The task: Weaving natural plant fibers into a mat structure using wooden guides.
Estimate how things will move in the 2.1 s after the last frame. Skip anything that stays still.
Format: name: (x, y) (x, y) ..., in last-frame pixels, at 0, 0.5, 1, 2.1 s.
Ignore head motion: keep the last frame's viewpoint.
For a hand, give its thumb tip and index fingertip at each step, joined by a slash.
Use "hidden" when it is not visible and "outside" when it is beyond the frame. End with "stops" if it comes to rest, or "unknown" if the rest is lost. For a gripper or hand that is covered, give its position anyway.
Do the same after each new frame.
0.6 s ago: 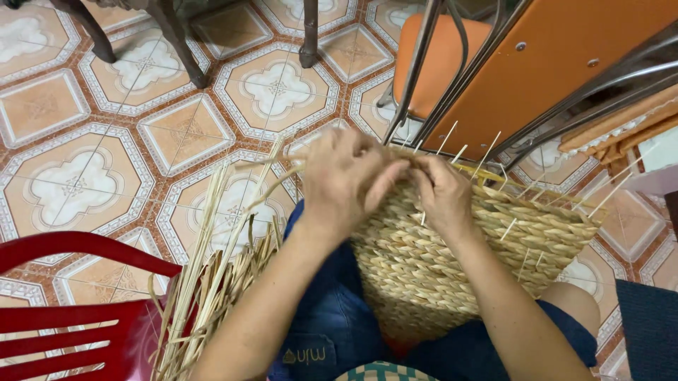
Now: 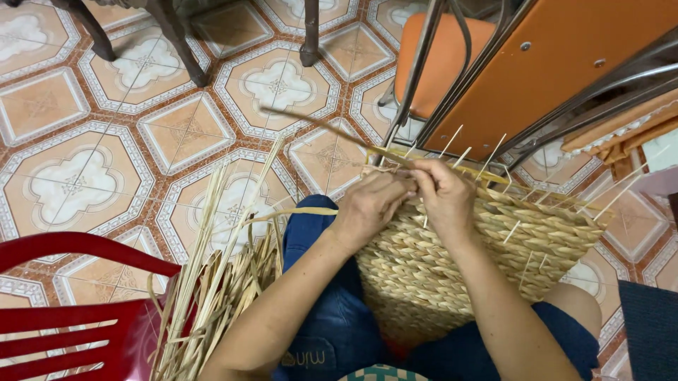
tan plant fiber strand: (339, 132) (314, 185) (347, 153) (343, 160)
pale plant fiber strand: (307, 212) (310, 204) (353, 201) (348, 206)
left hand: (409, 192)/(412, 181) (385, 177)/(376, 165) (227, 155)/(222, 148) (231, 277)/(235, 283)
right hand: (418, 170)/(415, 164) (418, 169)/(417, 165) (426, 164)/(430, 163) (424, 173)/(426, 170)

